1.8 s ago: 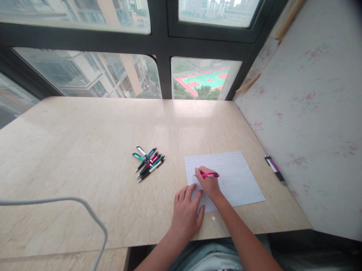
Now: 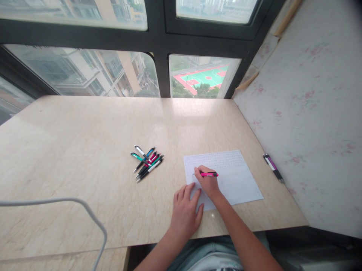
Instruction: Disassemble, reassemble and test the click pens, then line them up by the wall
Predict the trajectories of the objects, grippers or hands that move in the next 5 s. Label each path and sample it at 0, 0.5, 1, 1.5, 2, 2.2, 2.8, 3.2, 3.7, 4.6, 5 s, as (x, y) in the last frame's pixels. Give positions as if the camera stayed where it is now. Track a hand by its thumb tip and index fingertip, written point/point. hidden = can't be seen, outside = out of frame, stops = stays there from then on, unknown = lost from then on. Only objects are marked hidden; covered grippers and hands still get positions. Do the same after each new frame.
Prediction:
pink click pen: (208, 174) (208, 175) (208, 175) (207, 175) (218, 171) (221, 172) (233, 177) (228, 178) (239, 178) (267, 168) (271, 165)
left hand: (200, 205)/(202, 192) (200, 204)/(203, 191) (200, 204)/(202, 192) (201, 205)/(202, 192) (200, 204)/(201, 190) (200, 202)/(201, 190) (206, 202)/(211, 192) (211, 201)/(215, 192) (207, 201)/(210, 194) stops
right hand: (197, 168)/(200, 178) (197, 168)/(200, 178) (197, 169)/(200, 178) (197, 169)/(199, 178) (207, 164)/(203, 172) (213, 166)/(210, 162) (229, 172)/(232, 161) (225, 175)/(226, 163) (240, 178)/(240, 171) (271, 172)/(271, 172) (274, 169)/(273, 170)

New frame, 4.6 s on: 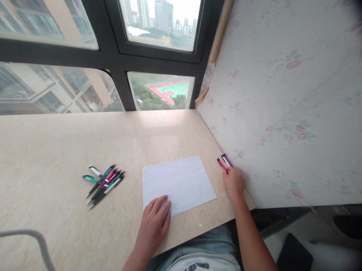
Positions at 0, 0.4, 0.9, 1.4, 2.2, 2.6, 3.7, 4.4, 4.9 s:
white click pen with black clip: (107, 190) (107, 190) (107, 190) (111, 191) (116, 199) (137, 197) (172, 192) (162, 201) (144, 206)
left hand: (168, 212)/(172, 204) (168, 212)/(172, 204) (167, 214)/(172, 206) (108, 202)/(109, 194) (115, 200)/(116, 199) (140, 202)/(141, 201) (165, 218)/(166, 208) (160, 215)/(162, 204) (150, 208)/(150, 204)
right hand: (227, 170)/(228, 171) (228, 168)/(229, 168) (218, 171)/(217, 171) (202, 179)/(202, 179) (204, 178)/(203, 179) (213, 172)/(210, 173) (168, 195)/(178, 173) (159, 202)/(162, 179) (162, 204)/(163, 216)

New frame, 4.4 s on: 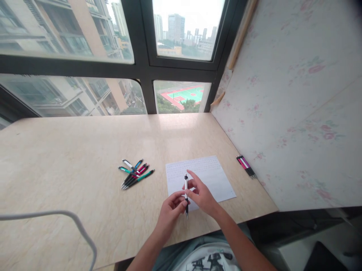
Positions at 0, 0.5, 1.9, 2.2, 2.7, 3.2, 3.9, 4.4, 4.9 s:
white click pen with black clip: (186, 191) (170, 194) (171, 195) (167, 193) (166, 193) (166, 193) (166, 194) (170, 195) (165, 191)
small metal pen tip cone: hidden hidden hidden (193, 189) (188, 181) stops
left hand: (187, 201)/(187, 194) (178, 195)/(177, 192) (181, 195)/(180, 193) (175, 192)/(175, 190) (176, 193)/(176, 190) (176, 193)/(176, 190) (175, 192)/(175, 190) (177, 194)/(179, 192) (173, 191)/(172, 189)
right hand: (186, 190)/(187, 172) (188, 192)/(188, 203) (191, 192)/(190, 196) (194, 188)/(194, 188) (190, 182)/(188, 183) (191, 180)/(188, 181) (197, 189)/(197, 183) (187, 192)/(185, 195) (204, 186)/(201, 185)

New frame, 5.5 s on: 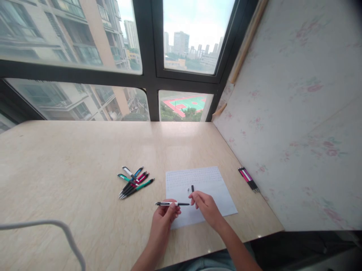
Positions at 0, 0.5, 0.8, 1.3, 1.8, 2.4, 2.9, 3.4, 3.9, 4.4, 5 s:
white click pen with black clip: (168, 204) (170, 205) (171, 207) (170, 206) (172, 206) (175, 207) (176, 208) (172, 206) (172, 206) (168, 203) (173, 207)
black lower pen tube: hidden hidden hidden hidden hidden hidden (193, 206) (207, 202) (205, 198) (207, 202) (204, 206)
thin ink refill: hidden hidden hidden hidden hidden hidden hidden (192, 203) (192, 195) (192, 200) (189, 207)
left hand: (175, 203)/(175, 202) (180, 206)/(178, 205) (179, 208)/(181, 206) (178, 206)/(179, 205) (179, 207)/(180, 204) (181, 208)/(182, 205) (182, 209)/(183, 206) (179, 207)/(179, 203) (178, 206)/(179, 203) (172, 203)/(173, 201) (177, 208)/(179, 205)
right hand: (194, 193)/(189, 200) (189, 203)/(187, 217) (189, 204)/(190, 220) (191, 203)/(190, 216) (191, 208)/(190, 211) (191, 207)/(187, 206) (197, 207)/(189, 206) (208, 203)/(202, 198) (204, 200)/(202, 196) (205, 204)/(203, 202) (204, 208)/(199, 204)

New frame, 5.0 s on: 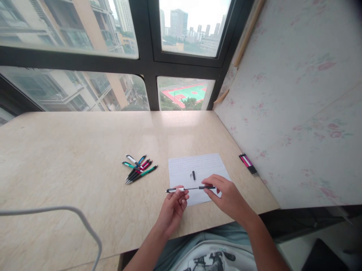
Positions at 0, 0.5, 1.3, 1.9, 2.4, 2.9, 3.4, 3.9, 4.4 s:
black lower pen tube: (206, 187) (204, 177) (196, 175) stops
thin ink refill: (191, 189) (188, 186) (192, 189) (193, 189) (192, 189) (189, 187) (191, 191) (205, 176) (197, 175)
right hand: (206, 189)/(201, 186) (206, 177)/(204, 176) (196, 190)/(195, 193) (200, 190)/(199, 192) (197, 192)/(196, 195) (201, 174)/(200, 176) (195, 190)/(194, 192) (210, 181)/(209, 182) (196, 183)/(193, 184)

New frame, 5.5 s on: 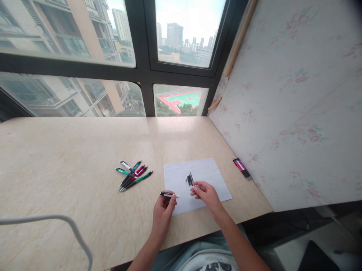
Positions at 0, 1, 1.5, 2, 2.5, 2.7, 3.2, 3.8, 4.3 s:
white click pen with black clip: (170, 195) (170, 196) (181, 204) (176, 202) (175, 196) (189, 186) (198, 179) stops
left hand: (177, 196)/(174, 195) (175, 197)/(175, 195) (179, 207)/(182, 203) (180, 205)/(180, 204) (180, 200)/(178, 207) (181, 200)/(181, 204) (182, 201)/(183, 206) (179, 200)/(181, 200) (181, 202)/(183, 202)
right hand: (193, 187)/(192, 185) (184, 195)/(180, 198) (182, 202)/(180, 201) (183, 202)/(183, 205) (182, 204)/(180, 206) (196, 194)/(195, 193) (203, 186)/(202, 184) (209, 189)/(208, 194) (208, 189)/(209, 198)

